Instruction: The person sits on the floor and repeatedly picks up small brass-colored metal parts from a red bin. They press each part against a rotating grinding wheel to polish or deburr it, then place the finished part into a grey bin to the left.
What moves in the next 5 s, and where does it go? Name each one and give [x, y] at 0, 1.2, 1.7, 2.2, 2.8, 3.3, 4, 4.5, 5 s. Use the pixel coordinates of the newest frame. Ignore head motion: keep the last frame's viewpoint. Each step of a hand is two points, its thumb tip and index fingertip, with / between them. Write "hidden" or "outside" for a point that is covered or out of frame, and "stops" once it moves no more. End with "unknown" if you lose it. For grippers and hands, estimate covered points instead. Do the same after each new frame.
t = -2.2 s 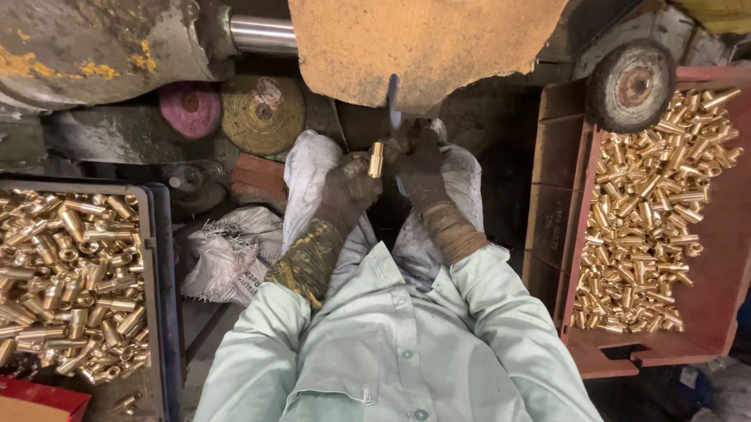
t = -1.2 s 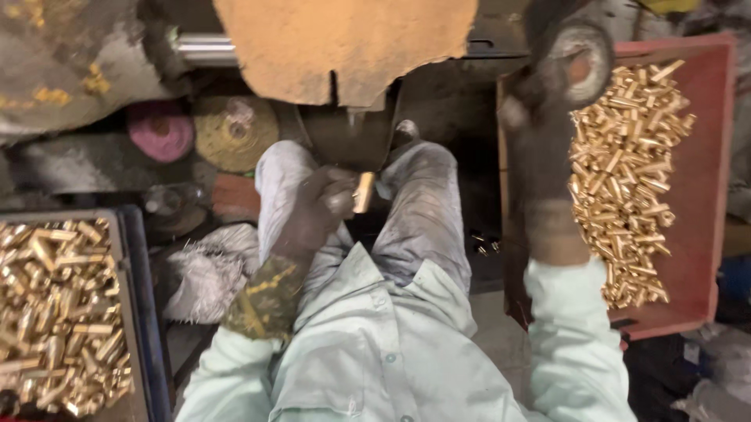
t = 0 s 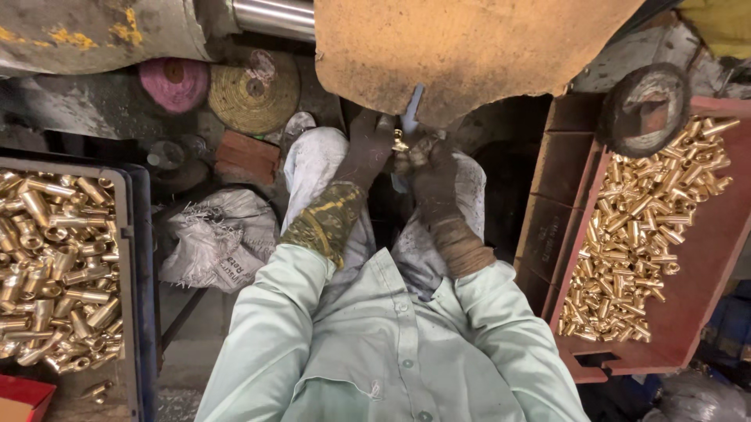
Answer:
left hand: [387, 118]/[390, 113] [383, 114]/[388, 115] [382, 129]/[383, 126] [387, 133]/[388, 132] [383, 120]/[391, 131] [389, 123]/[396, 131] [387, 122]/[394, 129] [380, 120]/[387, 134] [381, 118]/[388, 135]
right hand: [413, 145]/[414, 143] [416, 135]/[409, 134] [414, 172]/[417, 170] [408, 135]/[404, 141] [413, 157]/[415, 130] [419, 151]/[414, 152] [419, 146]/[416, 133] [415, 143]/[410, 130] [418, 136]/[409, 137]

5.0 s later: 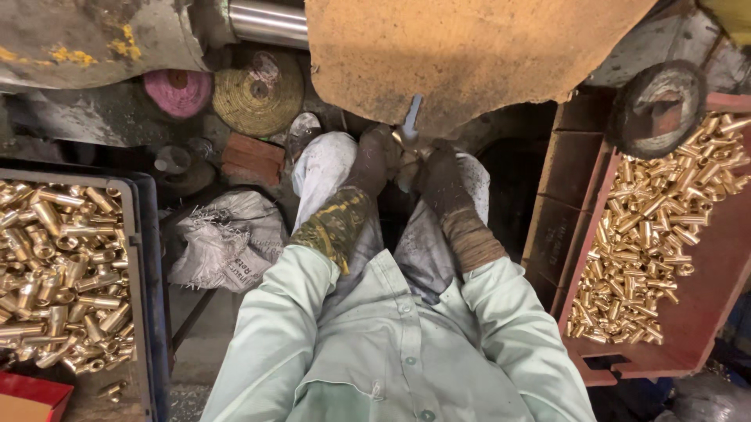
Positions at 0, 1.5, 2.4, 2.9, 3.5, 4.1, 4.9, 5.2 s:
brass tee fitting: [398, 137] [402, 153] [400, 146] [395, 148] [395, 143] [391, 205] [404, 152] [401, 145]
left hand: [384, 126]/[391, 143] [393, 136]/[392, 136] [391, 125]/[394, 127] [386, 127]/[390, 130] [386, 123]/[387, 112] [385, 176]/[386, 169] [387, 153]/[385, 143] [388, 131]/[388, 127]
right hand: [421, 145]/[413, 145] [385, 169]/[392, 153] [389, 151]/[390, 145] [385, 154]/[391, 152] [386, 147]/[389, 150] [401, 196]/[391, 194] [397, 158]/[415, 117] [399, 146]/[404, 128]

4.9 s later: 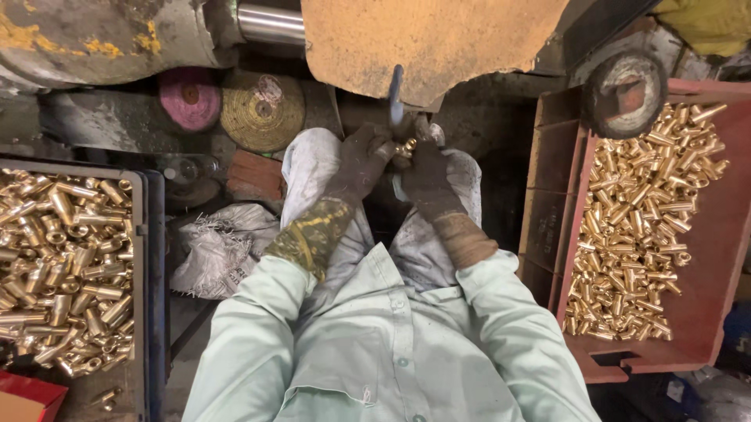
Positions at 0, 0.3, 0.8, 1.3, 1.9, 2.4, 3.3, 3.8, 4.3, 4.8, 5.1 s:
brass tee fitting: [406, 148] [403, 143] [404, 142] [398, 142] [403, 143] [405, 138] [397, 139] [389, 140] [387, 130] [369, 144] [202, 217]
left hand: [389, 147]/[387, 138] [390, 127]/[390, 125] [392, 136]/[396, 141] [397, 150]/[396, 142] [386, 124]/[390, 125] [387, 132]/[387, 122] [393, 127]/[383, 125] [382, 149]/[378, 135] [387, 134]/[385, 127] [352, 152]/[351, 148] [200, 226]/[194, 224]
right hand: [399, 156]/[416, 116] [401, 145]/[406, 129] [400, 149]/[410, 151] [395, 146]/[398, 143] [393, 149]/[402, 139] [403, 148]/[413, 115] [392, 153]/[407, 132] [390, 154]/[384, 156] [391, 150]/[386, 146] [389, 169]/[376, 163] [395, 182]/[389, 175]

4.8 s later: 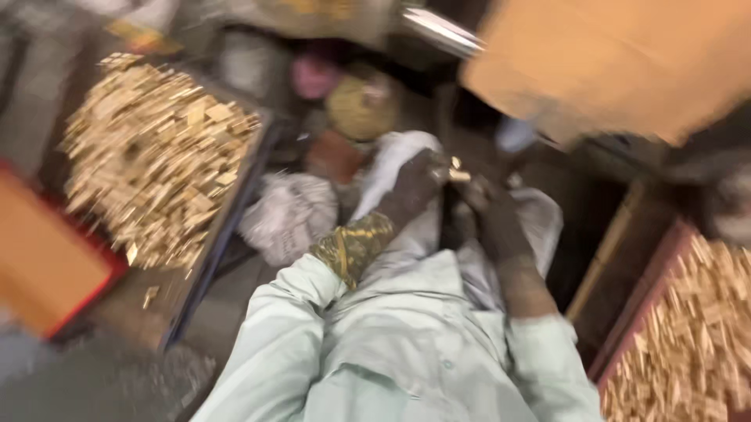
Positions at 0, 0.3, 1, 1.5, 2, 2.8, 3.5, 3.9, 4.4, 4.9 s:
brass tee fitting: [458, 173] [284, 174] hidden hidden hidden hidden hidden hidden hidden hidden
reddish-brown polishing compound block: hidden hidden hidden outside [622, 243] [504, 183] outside outside stops
left hand: [440, 174]/[440, 170] [278, 181]/[274, 177] [189, 209]/[179, 207] [302, 172]/[295, 164] [492, 238]/[499, 217] [480, 189]/[483, 182] [453, 208]/[463, 207] [447, 203]/[457, 205] [460, 208]/[468, 210] [472, 221]/[481, 222]
right hand: [469, 203]/[459, 193] [471, 217]/[466, 208] [494, 236]/[491, 222] [729, 240]/outside [589, 249]/[618, 241] [494, 185]/[503, 172] [727, 235]/outside [742, 336]/outside [612, 345]/[649, 341] [693, 372]/[718, 363]

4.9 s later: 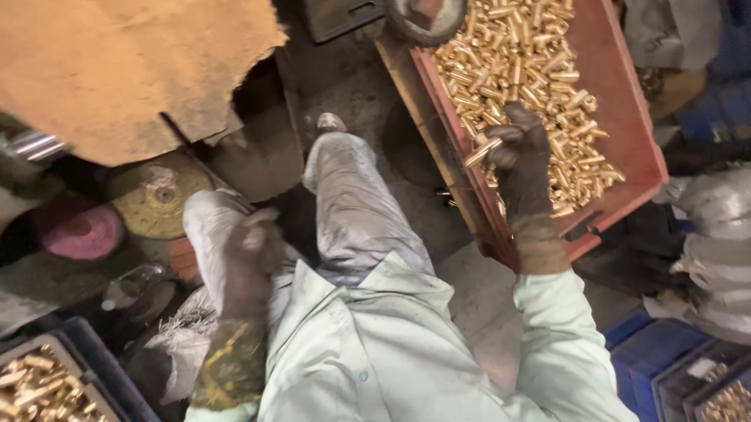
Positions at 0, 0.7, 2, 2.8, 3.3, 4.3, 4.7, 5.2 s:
brass tee fitting: [482, 151] [278, 229] [275, 171] [282, 169] [272, 162] [277, 172] [284, 164] [300, 180]
left hand: [261, 229]/[275, 217] [232, 238]/[255, 217] [258, 164]/[261, 160] [263, 160]/[265, 158] [254, 171]/[252, 168] [257, 162]/[261, 163] [257, 164]/[261, 162] [282, 173]/[272, 152]
right hand: [501, 140]/[508, 114] [285, 248]/[277, 220] [275, 170]/[272, 167] [278, 167]/[280, 167] [269, 167]/[261, 154] [273, 189]/[265, 170] [278, 173]/[273, 166] [317, 182]/[325, 177]

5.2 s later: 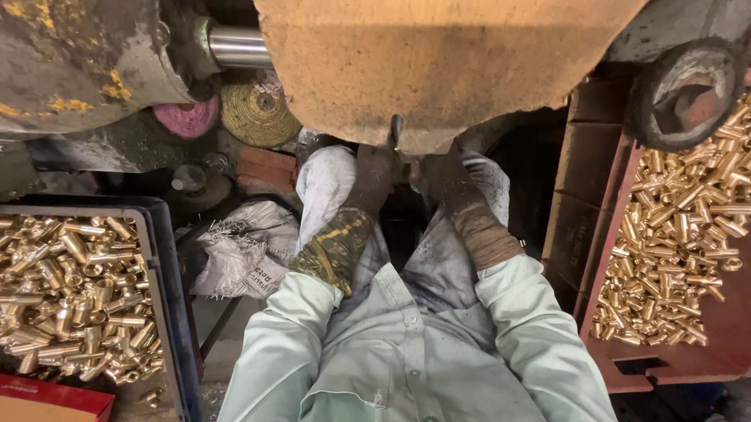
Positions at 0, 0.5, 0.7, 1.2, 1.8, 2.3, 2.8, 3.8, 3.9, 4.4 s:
brass tee fitting: [405, 162] [404, 158] [400, 150] [404, 143] [399, 147] [388, 221] [394, 237] [402, 224] [397, 231] [427, 244]
reddish-brown polishing compound block: [698, 108] [698, 108] [698, 108] [698, 108] [698, 108] [698, 108] [613, 138] [493, 169] [603, 135] [716, 135]
left hand: [393, 148]/[394, 122] [397, 142]/[394, 136] [382, 138]/[385, 142] [383, 138]/[387, 140] [398, 154]/[401, 129] [370, 220]/[373, 214] [376, 230]/[390, 217] [383, 228]/[395, 194] [384, 234]/[396, 205] [412, 248]/[418, 227]
right hand: [419, 172]/[427, 170] [412, 173]/[416, 163] [403, 166]/[405, 155] [400, 154]/[401, 137] [411, 171]/[421, 167] [492, 199]/[494, 181] [586, 146]/[641, 107] [495, 153]/[497, 163] [587, 128]/[610, 132] [542, 190]/[535, 164]

